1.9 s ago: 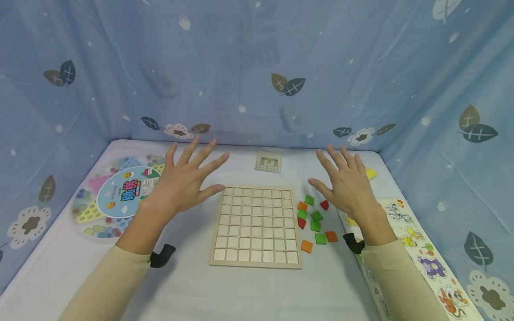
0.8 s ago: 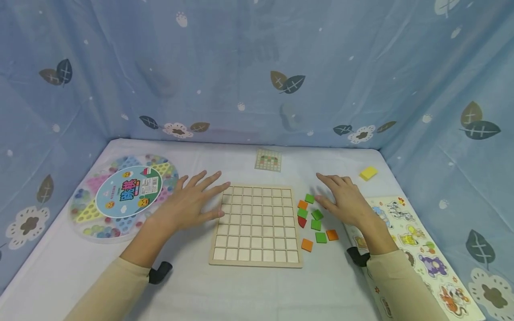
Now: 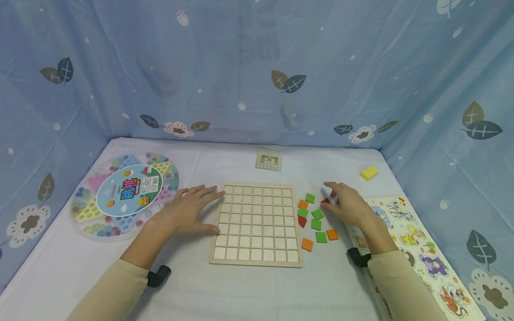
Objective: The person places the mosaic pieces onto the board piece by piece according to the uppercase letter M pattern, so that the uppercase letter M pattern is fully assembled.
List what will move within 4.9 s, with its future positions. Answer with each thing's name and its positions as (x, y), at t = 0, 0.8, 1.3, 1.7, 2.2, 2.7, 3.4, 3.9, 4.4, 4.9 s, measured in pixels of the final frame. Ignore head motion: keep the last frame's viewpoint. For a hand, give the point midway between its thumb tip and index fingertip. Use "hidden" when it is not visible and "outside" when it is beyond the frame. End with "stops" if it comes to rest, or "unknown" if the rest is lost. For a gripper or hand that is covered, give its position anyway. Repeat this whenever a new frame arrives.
red quarter-circle mosaic piece: (324, 202) (325, 202) (310, 193) (297, 189) (278, 190) (260, 191) (240, 199) (237, 205) stops
left hand: (222, 212) (222, 217) (223, 217) (223, 216) (221, 220) stops
right hand: (325, 195) (324, 200) (312, 196) (298, 191) (279, 192) (261, 194) (240, 201) (238, 207) (235, 208) (235, 211)

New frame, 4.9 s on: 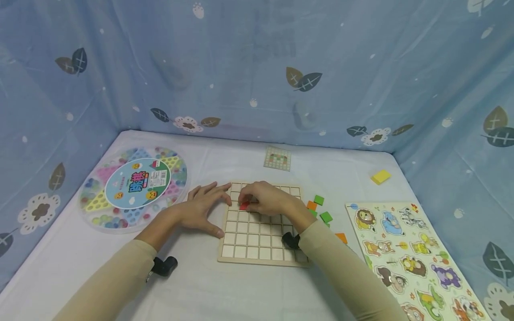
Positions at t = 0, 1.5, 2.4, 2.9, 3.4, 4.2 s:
right hand: (243, 209) (266, 208) (300, 211) (309, 215) (320, 216) (328, 218)

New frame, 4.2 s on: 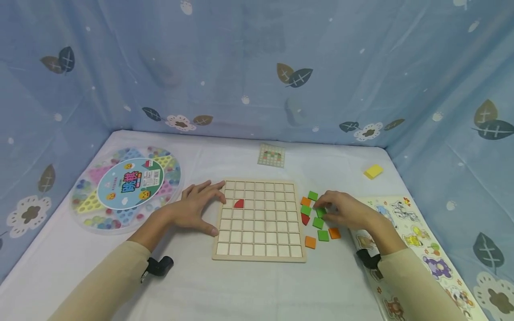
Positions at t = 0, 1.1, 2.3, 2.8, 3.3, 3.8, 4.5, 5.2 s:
green square mosaic piece: (320, 211) (302, 198) (262, 189) (253, 194) (250, 200) stops
right hand: (321, 214) (303, 199) (263, 191) (253, 195) (248, 200) (246, 203) (246, 204) (256, 201)

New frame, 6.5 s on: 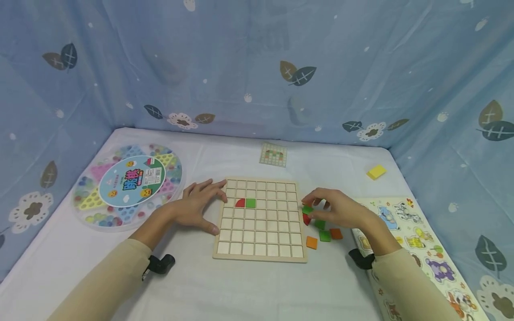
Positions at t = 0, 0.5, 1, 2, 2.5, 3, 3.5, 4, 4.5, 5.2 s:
orange square mosaic piece: (336, 234) (336, 234) (336, 234) (337, 235) (334, 224) (328, 211) (314, 203) (300, 197) (287, 195) (268, 195)
right hand: (308, 211) (322, 220) (334, 226) (337, 234) (336, 225) (329, 212) (318, 205) (302, 199) (289, 198) (270, 196)

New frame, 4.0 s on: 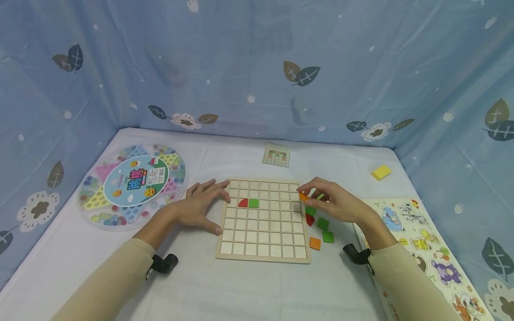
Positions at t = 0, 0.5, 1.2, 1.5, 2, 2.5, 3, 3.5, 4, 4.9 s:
orange square mosaic piece: (304, 198) (290, 196) (271, 195) (266, 198) (264, 202) stops
right hand: (305, 200) (292, 198) (273, 197) (267, 199) (263, 203) (262, 204) (263, 205) (267, 207) (282, 204) (310, 210)

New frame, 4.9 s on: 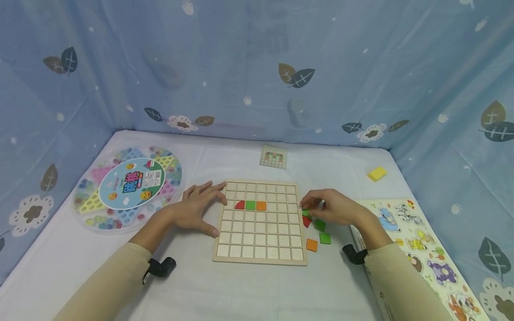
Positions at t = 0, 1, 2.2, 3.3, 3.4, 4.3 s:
green square mosaic piece: (306, 213) (316, 214) (309, 205) (284, 195) (282, 195) (271, 202)
right hand: (306, 211) (317, 215) (311, 205) (286, 196) (284, 196) (271, 201)

